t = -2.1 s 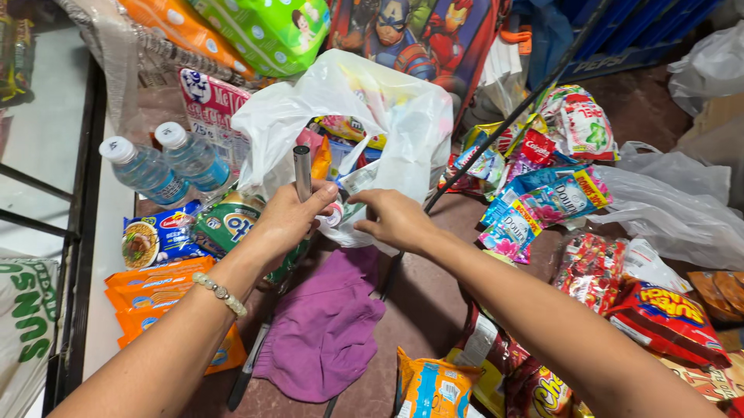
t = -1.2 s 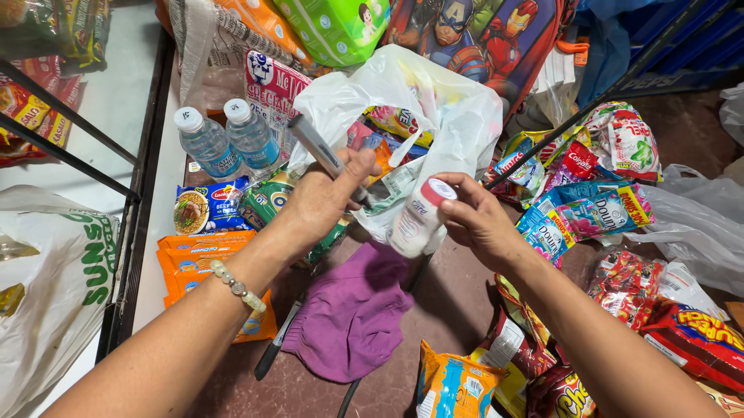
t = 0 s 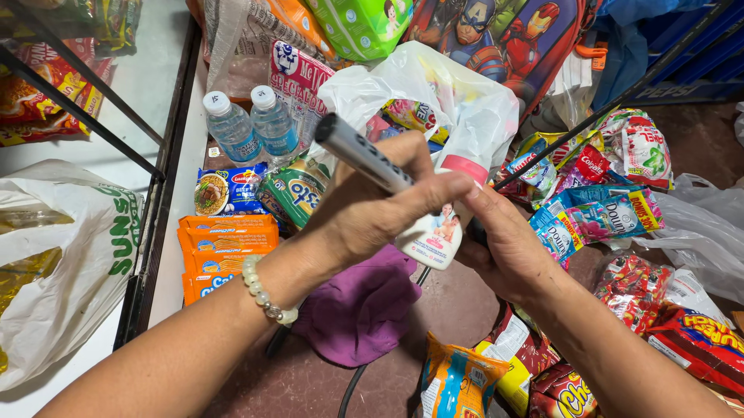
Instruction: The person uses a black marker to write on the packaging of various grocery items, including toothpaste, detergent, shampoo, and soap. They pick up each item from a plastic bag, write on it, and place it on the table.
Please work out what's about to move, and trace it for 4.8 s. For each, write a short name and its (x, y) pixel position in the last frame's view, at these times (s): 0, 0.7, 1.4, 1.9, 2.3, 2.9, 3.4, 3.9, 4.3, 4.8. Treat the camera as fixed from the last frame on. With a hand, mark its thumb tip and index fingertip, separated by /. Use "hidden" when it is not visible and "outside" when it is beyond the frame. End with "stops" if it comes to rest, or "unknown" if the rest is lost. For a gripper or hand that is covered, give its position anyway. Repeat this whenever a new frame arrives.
grey marker with black end: (370, 160) (395, 172) (409, 184) (417, 201) (368, 150) (381, 139) (390, 149) (391, 157) (373, 153) (431, 179)
small white bottle with pink cap: (442, 218) (436, 234) (436, 246) (439, 256) (430, 233) (425, 226) (428, 230) (428, 233) (471, 231) (520, 211)
left hand: (462, 185)/(421, 197) (463, 199)/(426, 209) (466, 218)/(433, 218) (471, 231)/(444, 222) (463, 187)/(430, 195) (444, 177)/(410, 182) (443, 191)/(408, 191) (445, 200)/(413, 198) (448, 182)/(415, 186) (484, 206)/(452, 207)
right hand: (474, 188)/(445, 190) (469, 178)/(440, 198) (463, 183)/(435, 189) (460, 190)/(435, 195) (449, 202)/(437, 192) (415, 252)/(428, 200) (415, 252)/(431, 205) (414, 253)/(432, 205) (464, 232)/(482, 207) (512, 209)/(535, 199)

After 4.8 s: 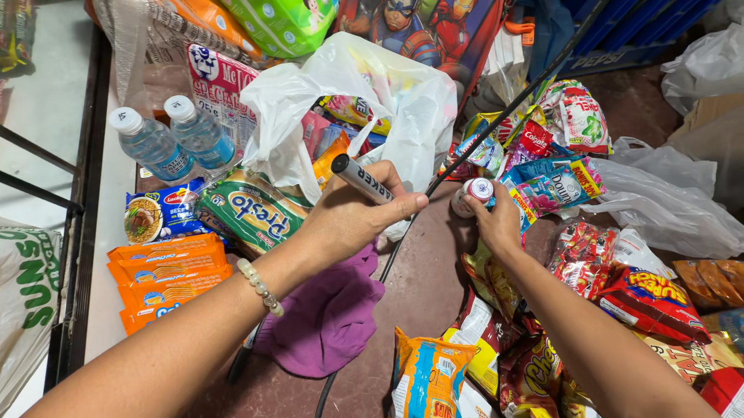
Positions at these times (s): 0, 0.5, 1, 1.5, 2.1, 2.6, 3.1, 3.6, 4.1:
grey marker with black end: (366, 181) (284, 154) (269, 166) (290, 178) (336, 216) (316, 186) (321, 191) (319, 193) (326, 198)
orange Silka soap packet: (330, 157) (330, 157) (338, 153) (396, 203) (399, 202) (388, 229) stops
left hand: (422, 203)/(393, 208) (338, 155)/(323, 171) (322, 168)/(308, 184) (331, 175)/(327, 167) (386, 205)/(362, 177) (380, 197)/(355, 205) (383, 205)/(362, 214) (388, 201)/(365, 211) (386, 210)/(369, 215)
right hand: (467, 196)/(488, 183) (409, 187)/(416, 163) (356, 154)/(360, 151) (405, 173)/(399, 158) (437, 151)/(400, 160) (416, 170)/(382, 189) (411, 174)/(377, 192) stops

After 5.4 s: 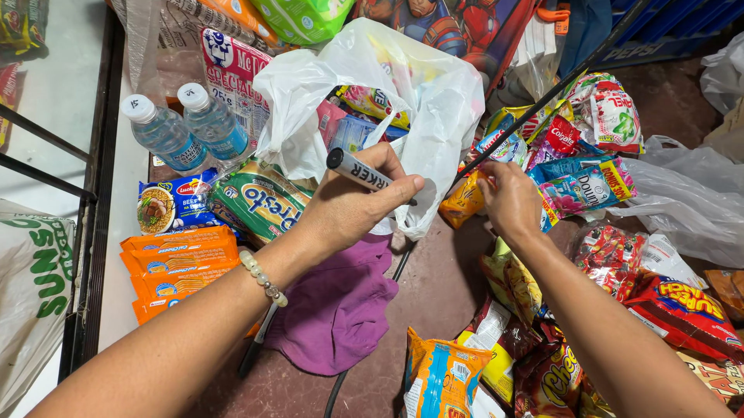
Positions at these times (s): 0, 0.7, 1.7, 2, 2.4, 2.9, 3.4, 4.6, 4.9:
grey marker with black end: (363, 173) (301, 146) (294, 170) (302, 174) (313, 192) (298, 288) (329, 212) (307, 169) (290, 160)
pink Bioderm soap packet: (330, 120) (330, 120) (341, 180) (358, 192) (363, 213) (286, 343) (242, 415) stops
translucent white plastic grocery bag: (374, 114) (367, 99) (357, 120) stops
left hand: (420, 184)/(397, 193) (345, 147)/(330, 156) (332, 158)/(342, 173) (347, 192)/(339, 154) (359, 220)/(351, 160) (279, 325)/(308, 293) (353, 227)/(343, 212) (366, 174)/(359, 151) (364, 166)/(354, 138)
right hand: (478, 181)/(484, 169) (349, 156)/(350, 133) (358, 231)/(353, 199) (367, 274)/(360, 245) (402, 199)/(396, 189) (386, 237)/(379, 232) (367, 186)/(367, 170) (409, 188)/(403, 165) (381, 248)/(369, 188)

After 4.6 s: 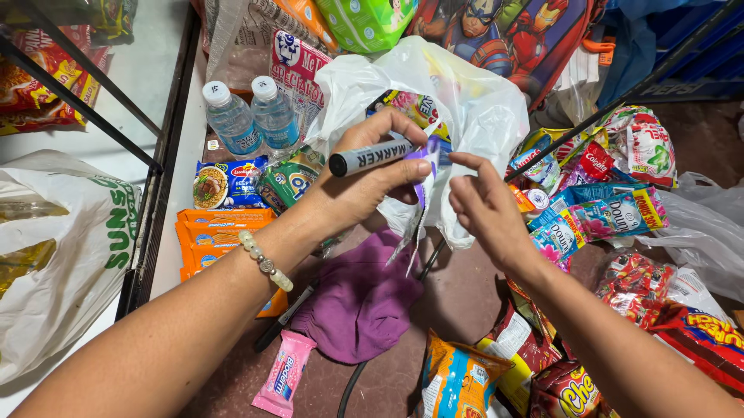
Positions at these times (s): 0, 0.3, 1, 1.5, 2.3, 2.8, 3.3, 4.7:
grey marker with black end: (373, 156) (362, 145) (391, 186) (346, 148) (381, 141) (350, 121) (339, 120) (376, 162)
purple Pantene shampoo sachets: (421, 197) (427, 201) (412, 256) (417, 221) (428, 235) (429, 229) (410, 217) (442, 229)
left hand: (427, 165)/(420, 144) (428, 156)/(419, 132) (427, 203)/(419, 156) (394, 130)/(372, 114) (438, 161)/(409, 169) (426, 131)/(405, 141) (382, 99)/(368, 106) (427, 182)/(403, 191)
right hand: (455, 186)/(449, 167) (429, 235)/(417, 183) (475, 206)/(432, 218) (474, 194)/(439, 200) (484, 192)/(435, 191) (486, 190)/(437, 189) (443, 249)/(417, 244) (460, 214)/(432, 209)

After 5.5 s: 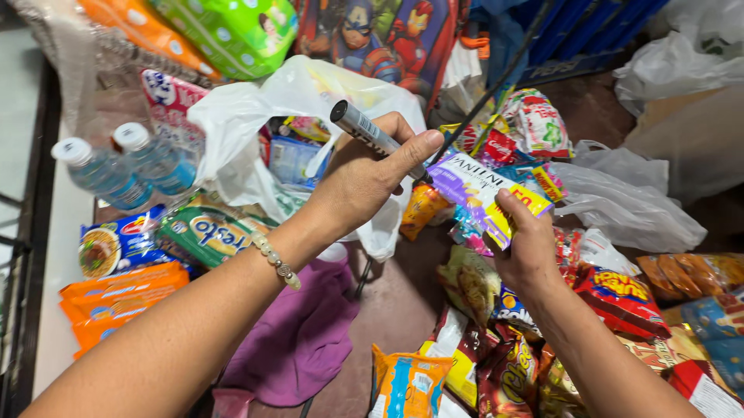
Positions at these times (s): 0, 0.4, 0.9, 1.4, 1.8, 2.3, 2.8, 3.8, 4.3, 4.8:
grey marker with black end: (372, 136) (386, 120) (292, 137) (261, 170) (239, 184) (168, 183) (221, 196) (240, 207) (256, 220) (177, 168)
purple Pantene shampoo sachets: (488, 195) (564, 112) (517, 137) stops
blue Del sachet strip: (295, 163) (295, 163) (295, 163) (301, 152) (297, 162) (291, 137) (257, 275) (262, 324) (259, 322) (286, 286)
translucent white plastic grocery bag: (316, 145) (316, 145) (323, 139) (317, 137) (302, 138) (278, 157) (261, 160) stops
left hand: (432, 142)/(413, 166) (447, 125)/(426, 151) (339, 133)/(324, 149) (299, 167)/(288, 174) (281, 179)/(273, 189) (216, 151)/(230, 163) (288, 207)/(272, 182) (317, 221)/(288, 237) (311, 230)/(277, 237) (246, 162)/(250, 192)
right hand: (503, 191)/(500, 190) (528, 110)/(520, 127) (386, 166)/(383, 171) (320, 169)/(322, 147) (320, 180)/(320, 171) (357, 160)/(361, 153) (347, 283)/(345, 281) (358, 221)/(334, 263) (361, 220)/(335, 261) (360, 234)/(342, 268)

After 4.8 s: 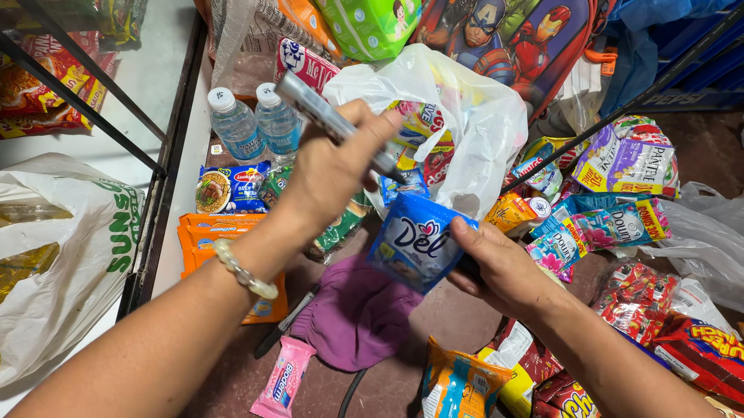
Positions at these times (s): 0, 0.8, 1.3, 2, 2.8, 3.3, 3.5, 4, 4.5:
grey marker with black end: (331, 121) (375, 125) (399, 184) (399, 189) (365, 166) (333, 136) (380, 193) (387, 194) (396, 189)
blue Del sachet strip: (420, 242) (427, 226) (425, 253) (430, 255) (414, 245) (420, 237) (419, 255) (426, 253) (424, 251)
left hand: (392, 126)/(380, 156) (419, 140)/(399, 178) (454, 205)/(426, 209) (459, 205)/(429, 213) (403, 177)/(421, 203) (400, 125)/(386, 150) (456, 198)/(419, 208) (448, 202)/(426, 213) (455, 200)/(427, 205)
right hand: (460, 219)/(431, 247) (485, 200)/(445, 237) (490, 193)/(452, 234) (488, 195)/(453, 234) (447, 261)/(432, 290) (476, 203)/(447, 245) (478, 210)/(447, 249) (475, 212)/(444, 245) (478, 207)/(443, 238)

